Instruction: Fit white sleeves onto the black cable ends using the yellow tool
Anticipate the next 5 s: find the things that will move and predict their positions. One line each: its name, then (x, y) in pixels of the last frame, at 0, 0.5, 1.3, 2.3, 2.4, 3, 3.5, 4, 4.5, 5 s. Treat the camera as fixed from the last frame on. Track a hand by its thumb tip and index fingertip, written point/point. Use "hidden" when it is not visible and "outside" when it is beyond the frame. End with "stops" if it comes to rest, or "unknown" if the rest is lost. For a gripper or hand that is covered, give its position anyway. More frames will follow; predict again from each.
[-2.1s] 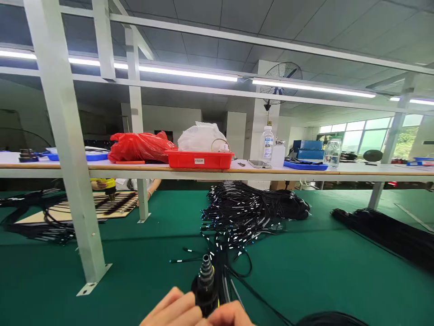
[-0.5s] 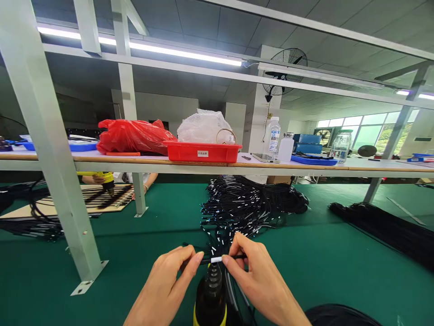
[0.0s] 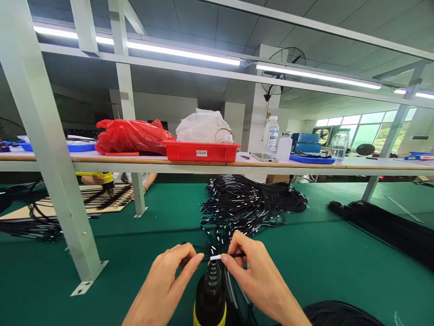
left hand: (202, 252)/(191, 276) (203, 251)/(196, 270) (202, 251)/(193, 270) (203, 256)/(203, 255) (203, 257)/(204, 256) (204, 256)/(206, 262) (200, 252)/(192, 276) (202, 255)/(200, 263) (203, 256)/(204, 260) (202, 254)/(203, 256)
right hand: (227, 256)/(233, 263) (229, 256)/(228, 270) (228, 256)/(227, 267) (229, 257)/(226, 265) (229, 257)/(226, 264) (230, 254)/(227, 263) (227, 251)/(229, 269) (227, 251)/(232, 272) (228, 252)/(232, 272) (228, 249)/(237, 274)

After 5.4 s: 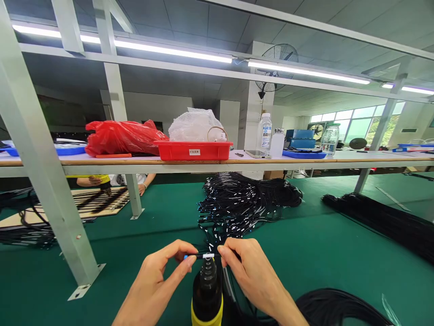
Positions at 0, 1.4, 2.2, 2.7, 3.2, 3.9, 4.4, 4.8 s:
black cable with white sleeve: (208, 255) (208, 251) (211, 266) (210, 262) (209, 258) stops
left hand: (196, 254)/(196, 258) (199, 245)/(194, 257) (194, 267)/(191, 271) (194, 262)/(194, 267) (198, 254)/(198, 265) (196, 250)/(198, 250) (197, 253)/(198, 255) (198, 253)/(200, 257)
right hand: (222, 243)/(229, 270) (223, 252)/(222, 265) (225, 258)/(230, 279) (222, 258)/(228, 284) (222, 252)/(226, 278) (220, 252)/(228, 270) (221, 254)/(227, 268) (220, 255)/(224, 267)

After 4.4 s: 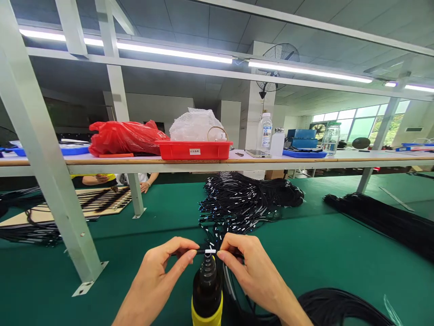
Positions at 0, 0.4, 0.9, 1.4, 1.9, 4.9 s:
black cable with white sleeve: (210, 251) (209, 252) (211, 257) (207, 264) (206, 260) (266, 248)
left hand: (197, 250)/(198, 252) (197, 249)/(200, 254) (198, 255)/(198, 259) (190, 256)/(185, 279) (190, 252)/(183, 280) (134, 325)/outside
right hand: (220, 251)/(226, 265) (219, 252)/(223, 264) (221, 255)/(226, 273) (218, 261)/(224, 280) (220, 259)/(221, 274) (270, 287)/(262, 292)

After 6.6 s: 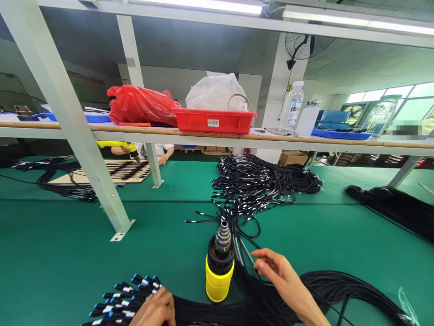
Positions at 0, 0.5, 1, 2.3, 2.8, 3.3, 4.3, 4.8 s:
black cable with white sleeve: hidden hidden (220, 260) (226, 220) stops
right hand: (258, 259)/(252, 256) (278, 255)/(268, 250) (234, 273)/(231, 269) (236, 219)/(243, 226) (237, 220)/(242, 225) (239, 217)/(236, 228) (236, 217)/(233, 229) (237, 220)/(233, 226)

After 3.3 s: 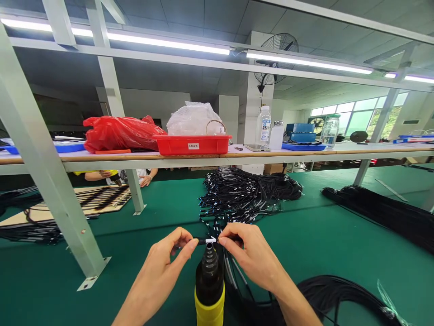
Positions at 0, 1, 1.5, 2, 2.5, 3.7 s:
left hand: (198, 238)/(190, 254) (195, 237)/(185, 262) (198, 242)/(195, 249) (197, 243)/(196, 247) (194, 237)/(188, 257) (196, 239)/(192, 255)

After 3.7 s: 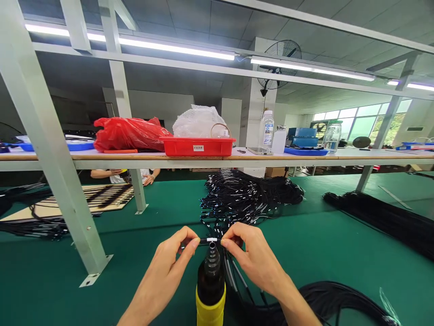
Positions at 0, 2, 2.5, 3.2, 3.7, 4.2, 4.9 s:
black cable with white sleeve: hidden hidden (204, 302) (216, 251) (213, 243) stops
right hand: (225, 240)/(224, 250) (266, 265)/(260, 261) outside/(207, 288) (227, 247)/(233, 257) (224, 241)/(228, 249) (224, 241)/(227, 247) (227, 240)/(224, 251)

